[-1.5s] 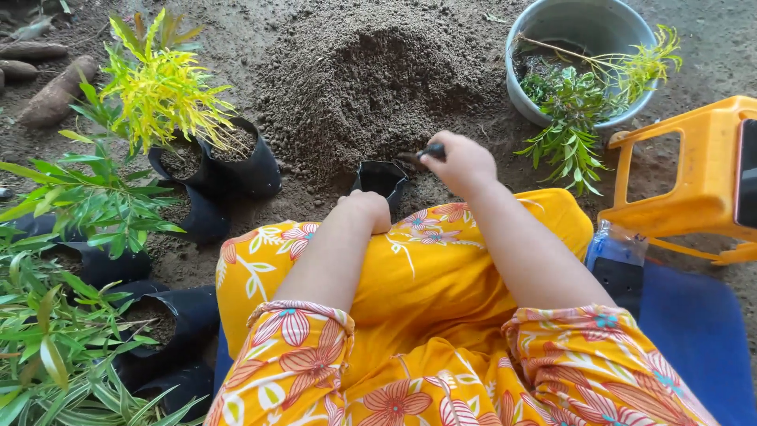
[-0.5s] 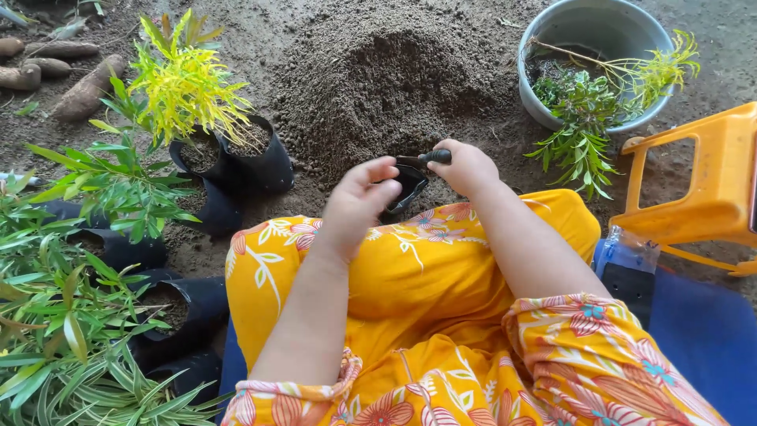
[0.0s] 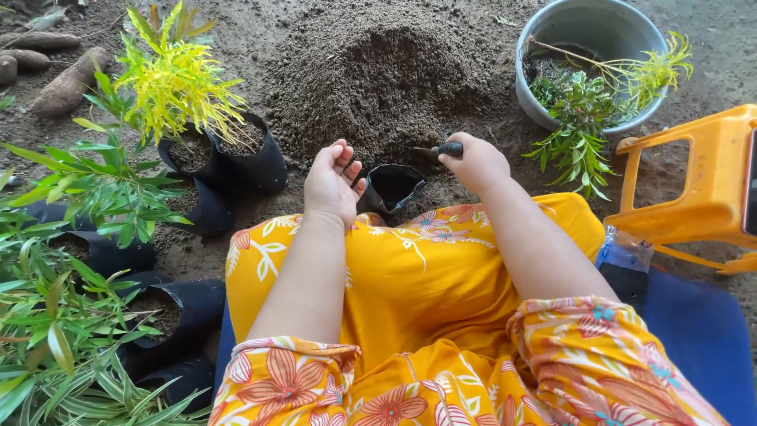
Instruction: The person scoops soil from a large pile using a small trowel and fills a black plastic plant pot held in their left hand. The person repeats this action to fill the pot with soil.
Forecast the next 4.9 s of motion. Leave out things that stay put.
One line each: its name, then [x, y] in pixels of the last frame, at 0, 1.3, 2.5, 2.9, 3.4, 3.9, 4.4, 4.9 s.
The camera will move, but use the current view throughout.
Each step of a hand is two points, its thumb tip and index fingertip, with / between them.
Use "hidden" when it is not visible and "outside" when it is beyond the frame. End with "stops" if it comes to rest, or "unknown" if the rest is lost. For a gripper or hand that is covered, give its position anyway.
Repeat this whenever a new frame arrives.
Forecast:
small metal trowel with dark handle: [436, 150] [434, 153] [433, 159] [434, 140] [446, 131] [458, 129] [435, 141] [426, 147]
left hand: [340, 150]/[343, 143] [347, 147]/[353, 142] [349, 146]/[357, 143] stops
right hand: [445, 156]/[447, 147] [437, 153]/[443, 146] [427, 163]/[432, 157] [435, 139]/[441, 130] [449, 135]/[453, 124] [460, 127]/[468, 117] [433, 138]/[441, 134] [426, 141]/[433, 141]

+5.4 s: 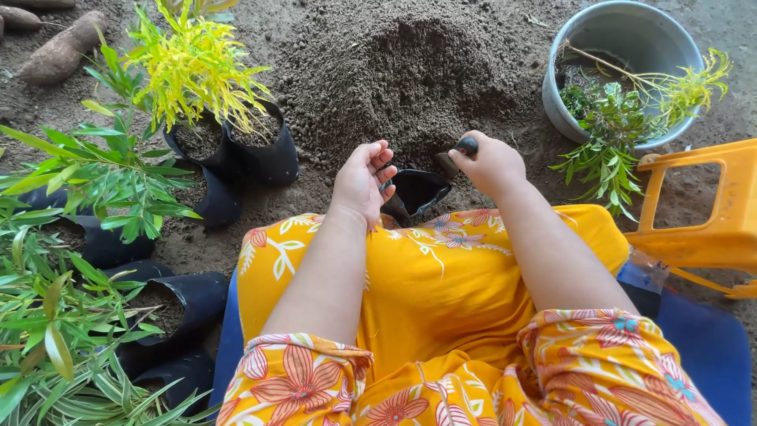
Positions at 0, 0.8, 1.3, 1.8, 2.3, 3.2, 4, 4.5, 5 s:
small metal trowel with dark handle: [455, 155] [486, 142] [498, 137] [502, 133] [494, 141] [498, 138] [467, 156] [507, 127] [486, 139]
left hand: [379, 146]/[386, 141] [380, 147]/[387, 142] [378, 146]/[386, 142] [379, 146]/[386, 142] [379, 146]/[387, 141] [379, 147]/[387, 142] [380, 146]/[387, 142] [382, 148]/[388, 144] [404, 175]/[401, 169]
right hand: [457, 150]/[463, 148] [486, 135]/[493, 134] [503, 126]/[514, 131] [506, 125]/[516, 131] [493, 134]/[502, 139] [499, 128]/[510, 135] [471, 155]/[469, 141] [517, 123]/[526, 119] [498, 167]/[509, 171]

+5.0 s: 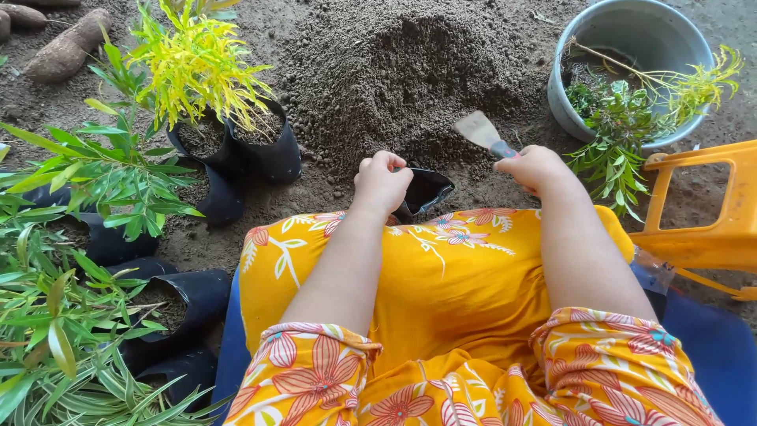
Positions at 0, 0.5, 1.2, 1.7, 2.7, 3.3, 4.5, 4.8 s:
small metal trowel with dark handle: [488, 138] [438, 133] [449, 127] [500, 160] [483, 157] [482, 135] [478, 129] [478, 129]
empty black plastic plant pot bag: [423, 193] [422, 192] [433, 190] [437, 189] stops
left hand: [406, 174]/[403, 168] [400, 197]/[392, 196] [398, 200]/[397, 204] [416, 184]/[410, 185] [419, 186]/[421, 185] stops
right hand: [500, 167]/[512, 170] [450, 192]/[457, 176] [467, 180]/[471, 167] [510, 177]/[528, 171] [490, 177]/[500, 169] [498, 163]/[502, 152] stops

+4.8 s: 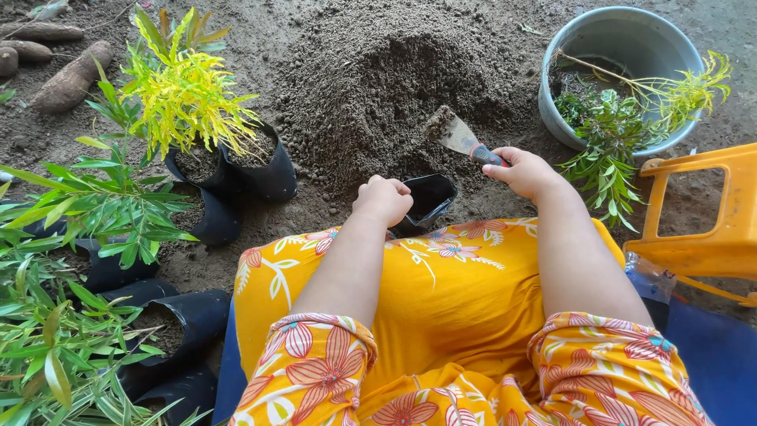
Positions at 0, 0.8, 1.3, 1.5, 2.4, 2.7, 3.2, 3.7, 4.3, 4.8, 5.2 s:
small metal trowel with dark handle: [465, 140] [465, 140] [465, 140] [466, 141] [465, 142] [465, 143] [467, 151] [488, 138] [464, 167] [462, 154] [475, 150]
right hand: [486, 170]/[489, 158] [487, 171]/[488, 158] [486, 171]/[488, 158] [485, 171]/[488, 159] [486, 172]/[488, 160] [486, 173]/[489, 160] [494, 181]/[496, 160] [512, 173]/[517, 151] [475, 183]/[481, 173] [475, 177]/[478, 166] [495, 178]/[493, 159]

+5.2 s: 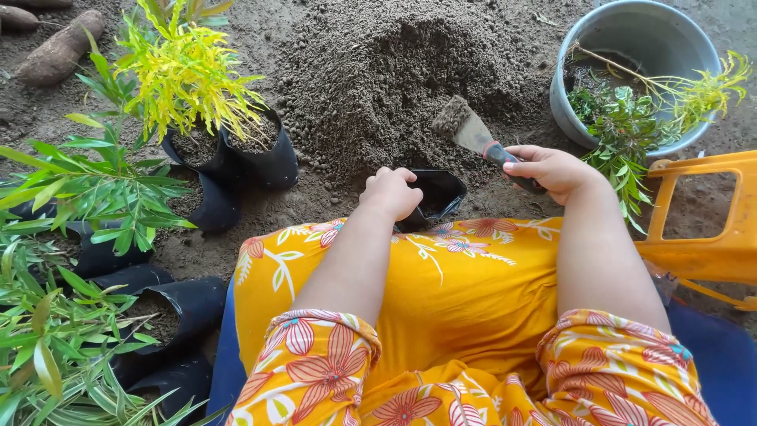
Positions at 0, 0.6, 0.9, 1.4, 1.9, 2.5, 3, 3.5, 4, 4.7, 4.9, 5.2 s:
small metal trowel with dark handle: [486, 142] [514, 134] [514, 147] [511, 145] [508, 143] [506, 145] [505, 147] [505, 147] [503, 147] [477, 155] [477, 161] [471, 161]
right hand: [506, 171]/[504, 152] [529, 167]/[534, 151] [525, 167]/[534, 160] [522, 161]/[531, 154] [522, 161]/[529, 151] [520, 163]/[527, 151] [518, 165]/[524, 154] [519, 164]/[525, 153] [515, 164]/[523, 152] [490, 172]/[491, 160] [484, 185]/[490, 173] [479, 188]/[488, 173]

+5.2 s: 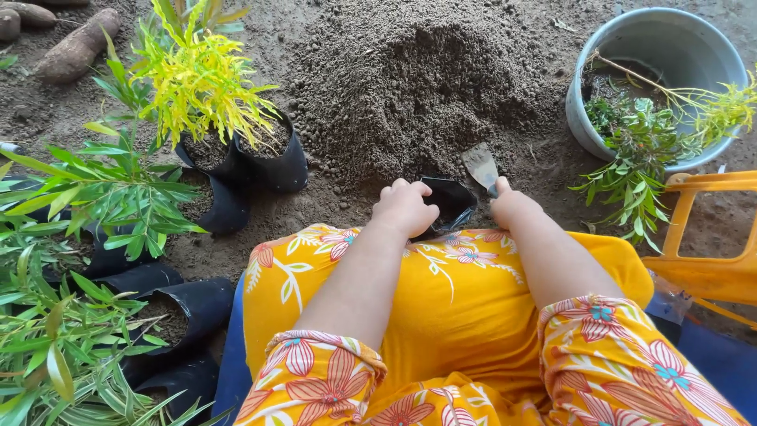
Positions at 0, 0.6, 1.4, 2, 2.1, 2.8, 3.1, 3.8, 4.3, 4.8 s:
small metal trowel with dark handle: [484, 170] [483, 162] [474, 169] [494, 182] [494, 179] [499, 154] [483, 154] [479, 162] [484, 159] [479, 167]
left hand: [434, 207]/[428, 194] [436, 206]/[430, 193] [444, 209]/[440, 195] [448, 210]/[442, 195] [449, 212]/[445, 196] [447, 201]/[443, 187] [447, 200]/[444, 187] [447, 204]/[444, 190] [447, 202]/[445, 188] [453, 206]/[450, 191]
right hand: [491, 198]/[501, 183] [497, 178]/[497, 168] [484, 199]/[484, 176] [492, 216]/[501, 192] [490, 220]/[500, 192] [499, 171]/[509, 159] [486, 177]/[490, 162] [486, 184]/[489, 171] [488, 183]/[491, 170] [484, 209]/[489, 179]

